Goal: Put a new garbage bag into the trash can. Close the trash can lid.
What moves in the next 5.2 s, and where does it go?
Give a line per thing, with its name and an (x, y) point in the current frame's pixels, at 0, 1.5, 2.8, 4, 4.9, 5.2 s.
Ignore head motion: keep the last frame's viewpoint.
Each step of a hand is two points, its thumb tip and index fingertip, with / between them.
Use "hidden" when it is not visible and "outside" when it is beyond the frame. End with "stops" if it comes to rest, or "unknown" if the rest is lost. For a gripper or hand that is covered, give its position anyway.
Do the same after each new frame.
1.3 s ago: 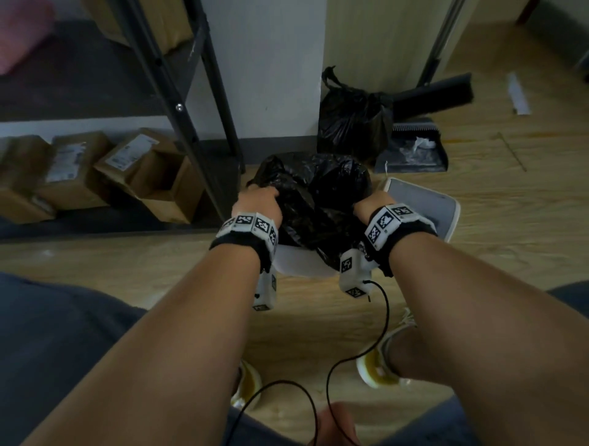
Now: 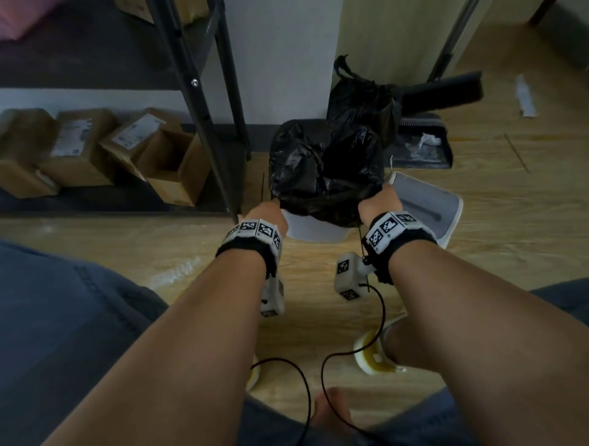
gray and white swing lid: (427, 206) (427, 206) (427, 206) (433, 195) (422, 202) (427, 202)
left hand: (278, 218)/(275, 209) (278, 225)/(276, 225) (263, 199)/(260, 205) (407, 162)/(408, 147) (391, 210)/(376, 195) (390, 205)/(383, 187)
right hand: (368, 208)/(379, 191) (379, 219)/(379, 220) (374, 193)/(382, 197) (456, 199)/(465, 194) (451, 232)/(451, 233) (461, 229)/(462, 230)

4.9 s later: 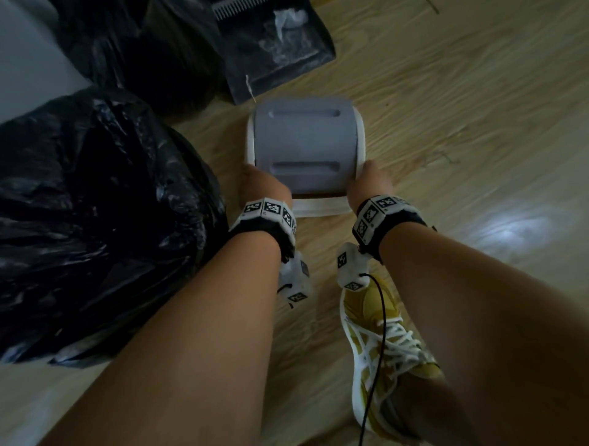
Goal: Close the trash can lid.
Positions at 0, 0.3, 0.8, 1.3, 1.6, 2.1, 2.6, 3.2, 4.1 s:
black garbage bag liner: (101, 225) (101, 225) (101, 225) (101, 225) (101, 225) (101, 225) (101, 225) (101, 225) (97, 245)
gray and white swing lid: (306, 154) (310, 159) (331, 101) (9, 150) outside outside outside outside outside
white trash can: (126, 372) (126, 372) (126, 372) (126, 372) (126, 372) (126, 372) (126, 372) (126, 372) (62, 294)
left hand: (270, 185)/(241, 168) (261, 186)/(240, 159) (236, 135)/(220, 98) outside outside outside outside outside outside
right hand: (361, 179)/(363, 175) (372, 173)/(374, 168) (440, 120)/(440, 107) (233, 121)/(242, 83) (127, 195)/(145, 172) (128, 218)/(142, 188) (145, 217)/(169, 191) (165, 239)/(178, 243) (22, 173)/(46, 156)

